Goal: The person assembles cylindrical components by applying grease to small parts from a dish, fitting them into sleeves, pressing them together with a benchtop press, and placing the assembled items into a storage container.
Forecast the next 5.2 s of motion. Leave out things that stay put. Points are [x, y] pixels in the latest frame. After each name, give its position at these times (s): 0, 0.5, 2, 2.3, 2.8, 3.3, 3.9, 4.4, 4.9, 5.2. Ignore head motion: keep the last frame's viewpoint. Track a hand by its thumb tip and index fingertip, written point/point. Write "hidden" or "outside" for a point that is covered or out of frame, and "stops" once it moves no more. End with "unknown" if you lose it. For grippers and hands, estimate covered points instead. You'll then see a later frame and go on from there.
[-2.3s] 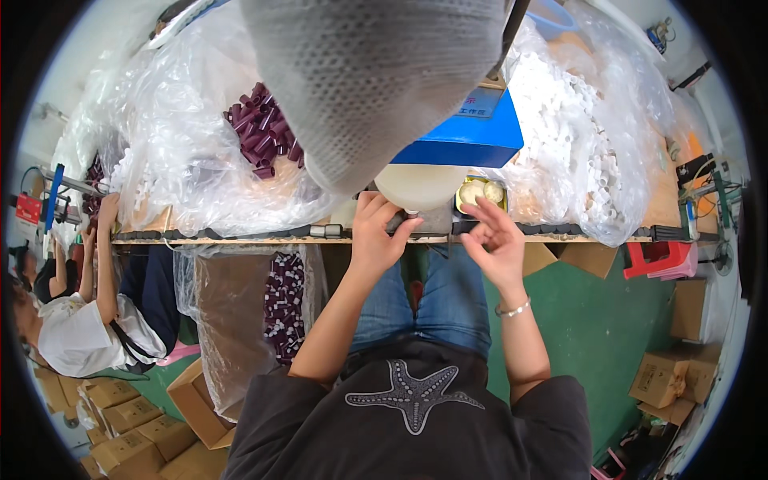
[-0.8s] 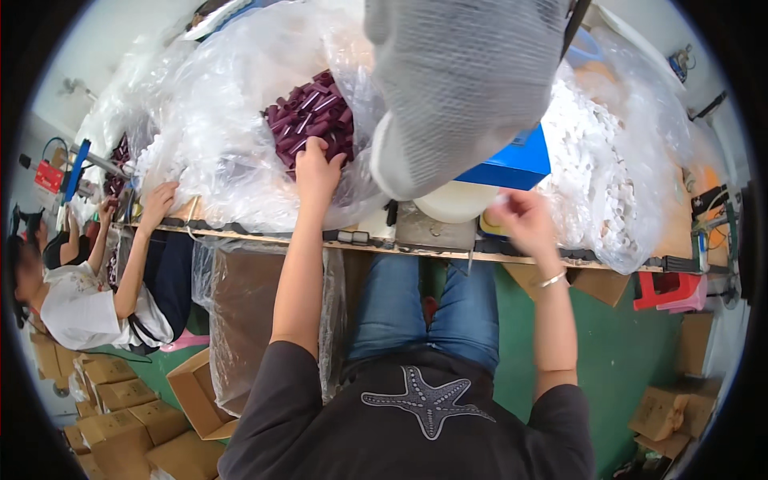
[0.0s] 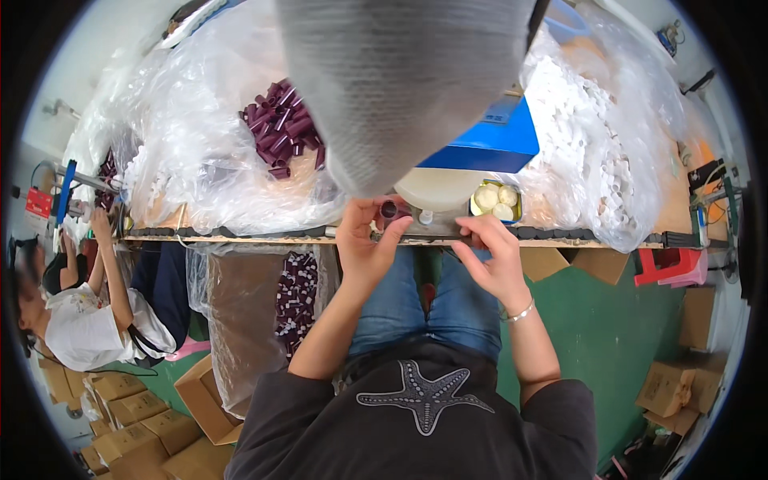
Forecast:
purple cylindrical sleeve: [388, 211] [411, 222] [424, 217] [419, 219] [415, 221] [420, 217] hidden hidden hidden hidden
purple cylindrical sleeve: hidden hidden hidden hidden hidden hidden hidden hidden [317, 181] [383, 216]
white plastic insert: hidden [609, 217] [470, 202] [442, 214] [425, 212] [422, 211] hidden hidden hidden hidden
left hand: [404, 222]/[391, 196] [432, 222]/[422, 205] [431, 223]/[427, 207] [428, 223]/[426, 204] [424, 226]/[422, 203] [417, 231]/[409, 206] [299, 303]/[291, 298] [327, 156]/[317, 152] [329, 182]/[321, 165] [386, 219]/[380, 197]
right hand: [455, 245]/[460, 223] [605, 215]/[606, 209] [479, 208]/[476, 206] [444, 204]/[445, 191] [429, 228]/[437, 194] [536, 204]/[539, 194] [542, 152]/[545, 140] [499, 174]/[504, 165] [423, 224]/[427, 211] [437, 239]/[443, 214]

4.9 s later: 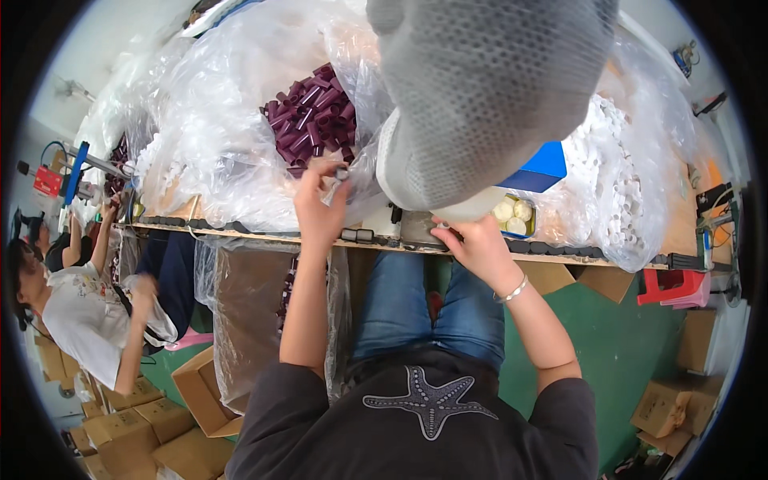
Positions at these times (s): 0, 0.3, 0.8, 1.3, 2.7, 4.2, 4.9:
purple cylindrical sleeve: [332, 184] [399, 222] [434, 226] [434, 227] [431, 229] [441, 226] [441, 226]
white plastic insert: hidden hidden hidden hidden [524, 209] [517, 201] [511, 216]
left hand: [344, 185]/[338, 168] [401, 226]/[397, 204] [443, 229]/[440, 215] [444, 234]/[446, 212] [442, 232]/[441, 217] [486, 229]/[502, 190] [486, 230]/[503, 194]
right hand: [437, 233]/[441, 220] [450, 248]/[458, 224] [616, 225]/[620, 217] [610, 222]/[610, 213] [528, 216]/[528, 202] [521, 210]/[519, 198] [514, 227]/[511, 216]

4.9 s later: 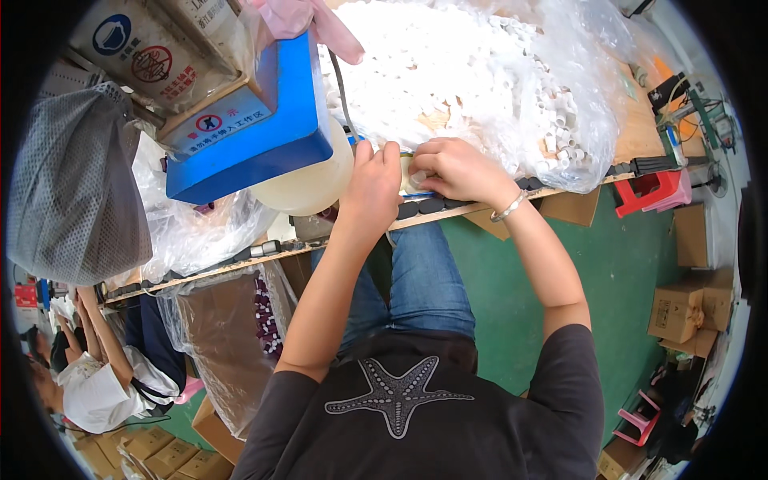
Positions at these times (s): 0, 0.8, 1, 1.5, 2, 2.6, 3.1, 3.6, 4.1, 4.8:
white plastic insert: [419, 175] [432, 168] [429, 168] [414, 176] [343, 203] [335, 207] [331, 208] [331, 208] hidden hidden
left hand: [397, 198]/[398, 156] [397, 198]/[396, 154] [397, 198]/[398, 153] [391, 248]/[379, 225] [345, 214]/[329, 196] [346, 215]/[332, 199] [316, 258]/[281, 239] [324, 238]/[303, 221] [334, 211]/[321, 197] [225, 189]/[225, 171]
right hand: [425, 186]/[418, 174] [441, 174]/[434, 161] [435, 173]/[429, 162] [415, 178]/[409, 162] [347, 188]/[342, 176] [340, 221]/[341, 200] [395, 282]/[389, 257] [413, 272]/[408, 258] [439, 115]/[455, 112] [340, 216]/[349, 207]

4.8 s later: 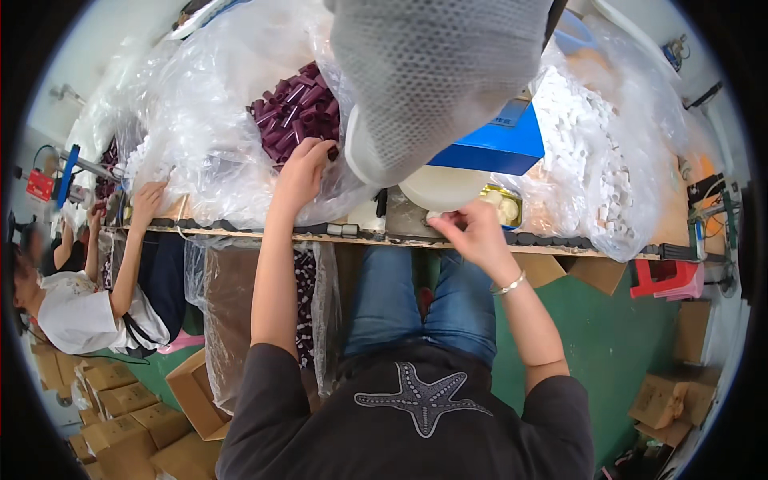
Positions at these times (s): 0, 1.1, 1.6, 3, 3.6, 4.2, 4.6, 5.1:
purple cylindrical sleeve: [331, 152] [374, 219] [393, 212] [410, 221] [416, 222] [422, 220] stops
white plastic insert: hidden hidden hidden hidden hidden [495, 198] [435, 213] [432, 214]
left hand: [317, 159]/[326, 141] [377, 230]/[373, 202] [398, 224]/[390, 199] [416, 224]/[421, 206] [428, 227]/[428, 210] stops
right hand: [433, 222]/[442, 217] [428, 228]/[426, 217] [429, 221]/[419, 210] [606, 211]/[610, 205] [565, 208]/[564, 202] [499, 202]/[501, 196] [433, 217]/[439, 197] [433, 222]/[443, 190]

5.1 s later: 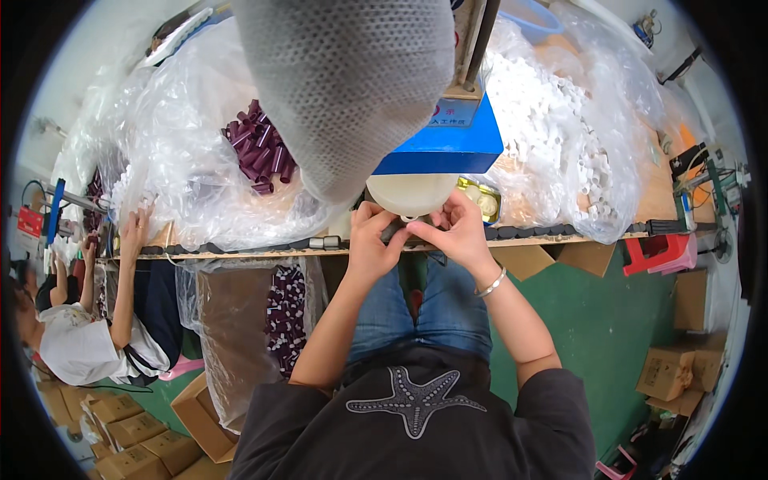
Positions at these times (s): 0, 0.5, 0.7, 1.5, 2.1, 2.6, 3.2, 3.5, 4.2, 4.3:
purple cylindrical sleeve: [397, 224] [403, 224] [403, 224] [346, 243] hidden hidden hidden hidden hidden hidden
purple cylindrical sleeve: hidden hidden hidden hidden hidden [297, 215] [396, 227] [391, 230] [397, 225] [396, 225]
white plastic insert: [408, 217] [407, 218] [396, 221] [350, 235] hidden hidden hidden hidden hidden hidden
left hand: [405, 231]/[404, 212] [407, 237]/[399, 210] [381, 245]/[369, 220] [355, 254]/[346, 242] [256, 195]/[259, 185] [301, 221]/[296, 200] [412, 227]/[403, 212] [408, 225]/[400, 210] [414, 227]/[405, 209] [416, 226]/[407, 209]
right hand: [409, 225]/[416, 193] [441, 235]/[445, 202] [517, 198]/[521, 183] [521, 143]/[521, 135] [431, 207]/[429, 196] [411, 225]/[408, 213] [485, 225]/[490, 207] [588, 196]/[590, 190] [582, 188]/[584, 184] [581, 188]/[582, 184]

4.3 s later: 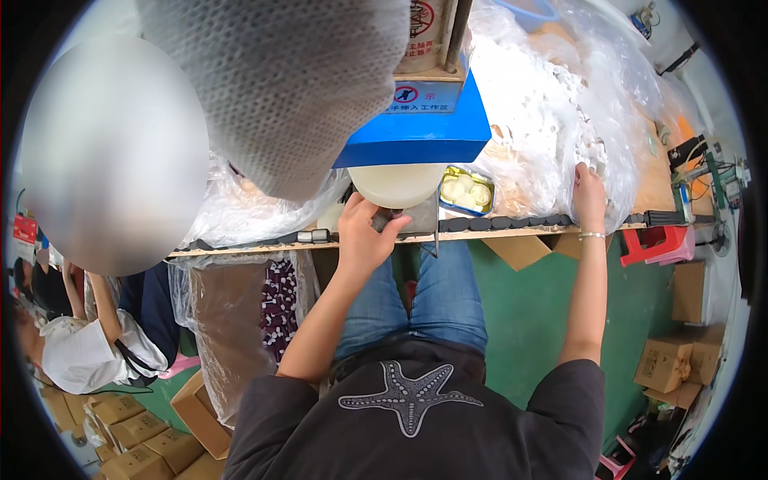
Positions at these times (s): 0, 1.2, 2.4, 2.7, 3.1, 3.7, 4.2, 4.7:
purple cylindrical sleeve: [386, 217] [388, 217] [388, 215] [388, 214] [342, 234] hidden hidden hidden
purple cylindrical sleeve: hidden hidden hidden hidden hidden hidden [310, 200] [383, 220]
white plastic insert: hidden [475, 192] [409, 204] [391, 208] [347, 227] hidden hidden hidden
left hand: [407, 218]/[397, 200] [407, 221]/[394, 204] [369, 253]/[356, 232] [392, 221]/[385, 201] [346, 247]/[336, 232] [279, 160]/[267, 151] [315, 207]/[306, 187] [400, 219]/[392, 202]
right hand: [578, 178]/[579, 173] [482, 191]/[484, 189] [460, 257]/[463, 233] [511, 164]/[513, 156] [480, 146]/[495, 140] [424, 192]/[426, 183] [395, 221]/[407, 218] [493, 219]/[493, 207]

